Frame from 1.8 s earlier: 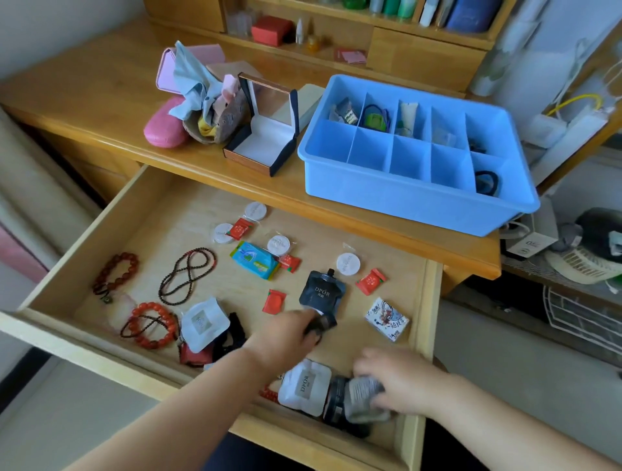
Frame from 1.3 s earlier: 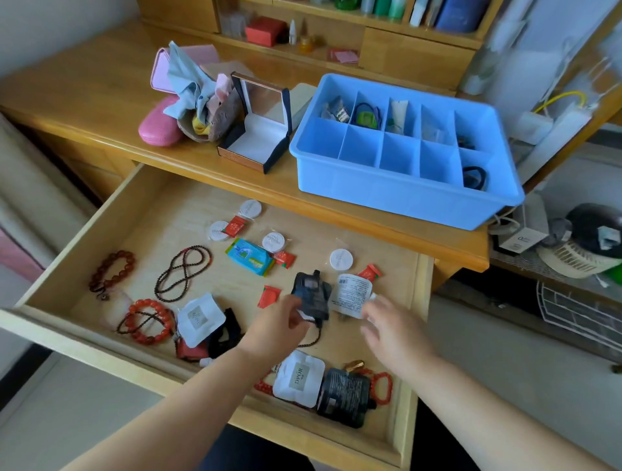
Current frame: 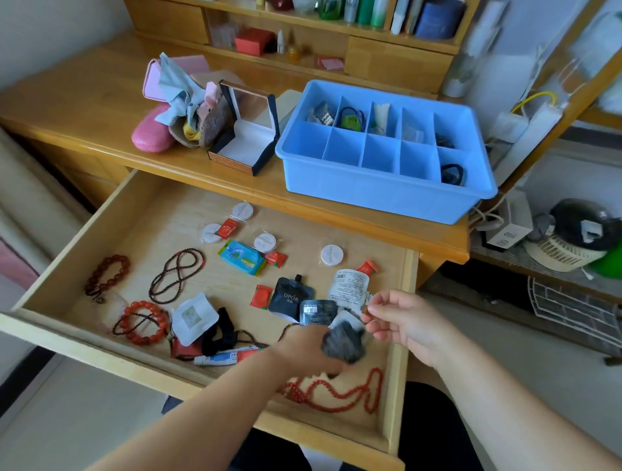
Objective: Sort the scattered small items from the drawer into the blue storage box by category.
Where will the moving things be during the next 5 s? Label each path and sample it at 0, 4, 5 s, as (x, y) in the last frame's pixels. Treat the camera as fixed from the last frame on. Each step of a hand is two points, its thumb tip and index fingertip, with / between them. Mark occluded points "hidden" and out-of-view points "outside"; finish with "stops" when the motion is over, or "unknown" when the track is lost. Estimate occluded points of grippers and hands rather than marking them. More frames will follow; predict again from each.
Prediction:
dark spout pouch with small print: (343, 343) (319, 317) (319, 317)
white pouch with grey label: (348, 321) (352, 345) (352, 345)
white pouch with grey label: (193, 319) (193, 319) (186, 293)
black fabric hair tie: (220, 333) hidden (237, 325)

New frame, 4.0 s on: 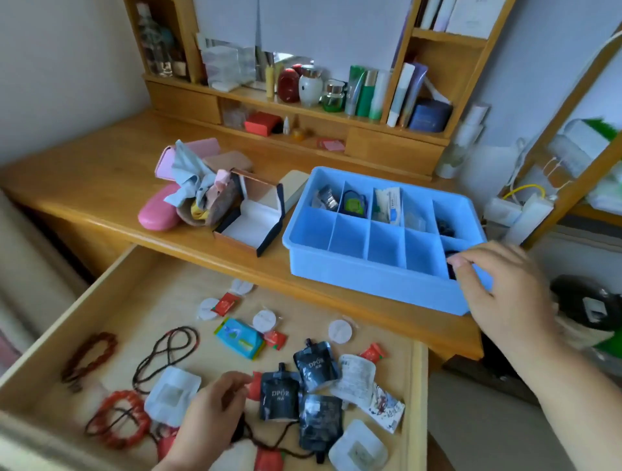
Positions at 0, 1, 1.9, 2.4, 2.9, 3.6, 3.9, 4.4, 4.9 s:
dark DPOR spout pouch: (280, 395) (280, 395) (280, 395) (280, 395) (280, 395) (280, 395) (268, 446) (286, 452) (286, 452)
dark spout pouch with small print: (320, 421) (320, 421) (320, 421) (320, 421) (320, 421) (322, 445) outside (330, 455) (330, 455)
white pouch with grey label: (172, 395) (186, 381) (178, 394) (183, 391) (248, 423) (240, 419) (247, 395) (267, 375) (437, 245)
black fabric hair tie: hidden (223, 427) (448, 250) (445, 250) (449, 256) (453, 265) stops

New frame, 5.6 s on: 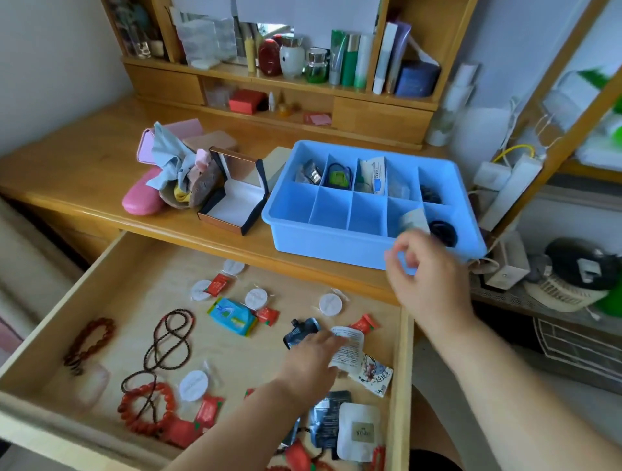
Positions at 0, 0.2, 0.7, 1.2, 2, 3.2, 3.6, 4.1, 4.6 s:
dark spout pouch with small print: (327, 420) (327, 420) (327, 420) (327, 420) (327, 420) (327, 420) (327, 420) (335, 416) (334, 332)
white pouch with printed text: (347, 350) (352, 355) (384, 220) (396, 216) hidden hidden hidden (410, 223) (410, 223)
white pouch with grey label: (360, 431) (360, 431) (360, 431) (360, 431) (358, 453) (405, 222) (402, 213) (395, 217) (395, 217)
left hand: (337, 360)/(348, 326) (344, 365)/(352, 314) (410, 257)/(384, 206) (391, 237)/(396, 199) (359, 426)/(360, 409) (394, 225)/(398, 216) (354, 255)/(371, 240) (331, 424)/(330, 381) (342, 337)/(333, 322)
right hand: (389, 250)/(396, 254) (368, 334)/(370, 332) (429, 252)/(425, 245) (397, 233)/(394, 214) (403, 207)/(391, 205) (413, 221)/(404, 214) (395, 222)/(401, 247) (371, 285)/(370, 261) (350, 308)/(339, 330)

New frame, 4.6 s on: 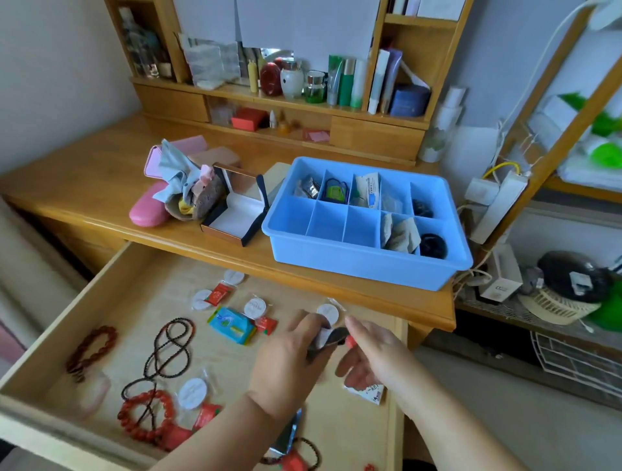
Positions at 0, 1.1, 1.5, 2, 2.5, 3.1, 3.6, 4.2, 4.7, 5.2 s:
dark DPOR spout pouch: (287, 432) (281, 419) (285, 362) (357, 232) (355, 238) hidden hidden hidden hidden hidden
dark DPOR spout pouch: (300, 360) (300, 360) (300, 360) (300, 360) (300, 360) (307, 367) (361, 196) (367, 235) (363, 227) (363, 227)
dark spout pouch with small print: (328, 340) (359, 258) (368, 236) (374, 230) (363, 241) hidden hidden hidden hidden hidden
red candy packet: (351, 341) (351, 341) (351, 341) (351, 341) (351, 341) (351, 341) (351, 341) (351, 341) (340, 359) (329, 379)
left hand: (336, 344)/(328, 329) (289, 420)/(265, 391) (295, 359)/(282, 348) (352, 216)/(344, 212) (334, 215)/(341, 206) (310, 367)/(299, 355) (342, 195)/(365, 191) (352, 230)/(371, 229) (237, 368)/(254, 363) (193, 351)/(206, 340)
right hand: (343, 315)/(333, 337) (367, 229)/(378, 239) (372, 230)/(369, 217) (371, 230)/(372, 213) (371, 227)/(347, 225) (376, 216)/(361, 204) (391, 201)/(378, 195) (387, 207)/(371, 200) (340, 339)/(333, 337) (320, 357)/(321, 347)

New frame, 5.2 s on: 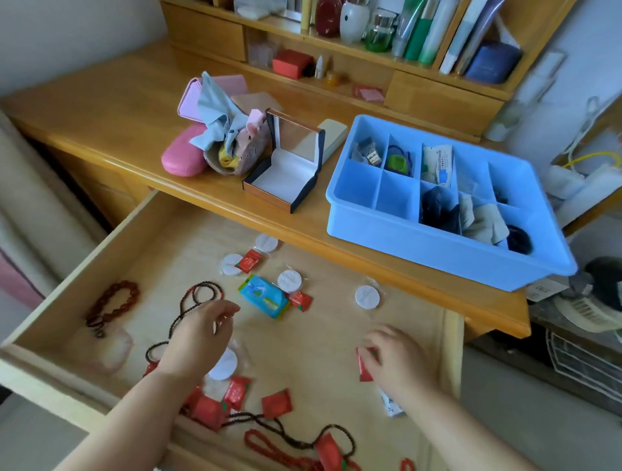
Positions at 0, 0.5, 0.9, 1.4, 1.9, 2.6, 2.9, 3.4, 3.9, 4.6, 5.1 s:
wrapped round white disc: (366, 297) (314, 362) (324, 371) (345, 389) (358, 379) (359, 393) (361, 388) (363, 391) (390, 309) (399, 214) hidden
wrapped round white disc: (231, 264) (231, 264) (231, 264) (239, 305) (293, 342) (290, 383) (296, 403) (302, 372) (308, 311) (291, 325) (299, 304)
wrapped round white disc: (266, 242) (264, 245) (279, 292) (285, 348) (292, 350) (289, 388) (294, 405) (302, 374) (311, 322) (293, 336) (305, 312)
wrapped round white disc: (289, 281) (289, 281) (292, 325) (288, 381) (288, 381) (287, 400) (292, 410) (298, 380) (308, 334) (292, 348) (299, 329)
blue and yellow packet: (263, 295) (263, 295) (269, 348) (239, 376) stops
red candy packet: (299, 300) (299, 300) (310, 321) (318, 353) stops
red candy packet: (364, 366) (366, 372) (374, 384) stops
left hand: (224, 322)/(238, 311) (269, 262)/(266, 235) (290, 329)/(298, 291) (243, 311)/(255, 287) (297, 337)/(288, 325) (292, 379)/(283, 357) (294, 393)/(284, 363) (304, 361)/(297, 357) (306, 309)/(314, 300) (293, 323)/(295, 316) (301, 305)/(311, 290)
right hand: (361, 344)/(361, 332) (306, 432)/(298, 379) (324, 422)/(309, 391) (331, 389)/(329, 367) (361, 380)/(363, 352) (362, 398)/(363, 384) (365, 399)/(366, 393) (367, 391)/(358, 380) (398, 307)/(391, 302) (392, 209)/(398, 214) (380, 188)/(387, 199)

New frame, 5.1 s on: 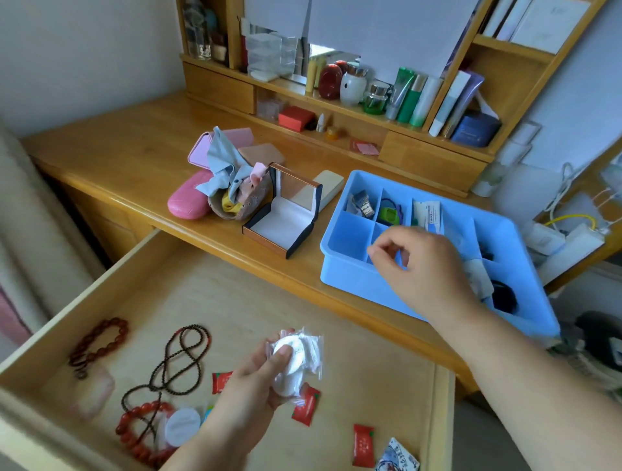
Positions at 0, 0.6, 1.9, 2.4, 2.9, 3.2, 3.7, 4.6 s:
wrapped round white disc: (289, 353) (408, 231) hidden hidden hidden hidden hidden hidden
wrapped round white disc: (294, 362) (268, 361) (335, 306) (388, 261) hidden hidden hidden hidden
wrapped round white disc: (288, 380) (274, 383) (319, 360) (290, 383) (329, 343) (408, 232) (389, 259) (384, 267)
wrapped round white disc: (182, 426) (182, 426) (182, 426) (182, 426) (182, 426) (182, 426) (182, 426) (265, 393)
left hand: (291, 355)/(302, 338) (270, 352)/(276, 350) (345, 332)/(334, 331) (296, 397)/(291, 369) (327, 343)/(322, 345) (267, 338)/(270, 323) (160, 356)/(164, 341) (277, 405)/(261, 407)
right hand: (371, 244)/(377, 254) (416, 221)/(419, 213) (341, 299)/(337, 298) (381, 263)/(378, 263) (322, 328)/(330, 326) (416, 220)/(418, 214) (379, 261)/(387, 255) (270, 392)/(272, 381)

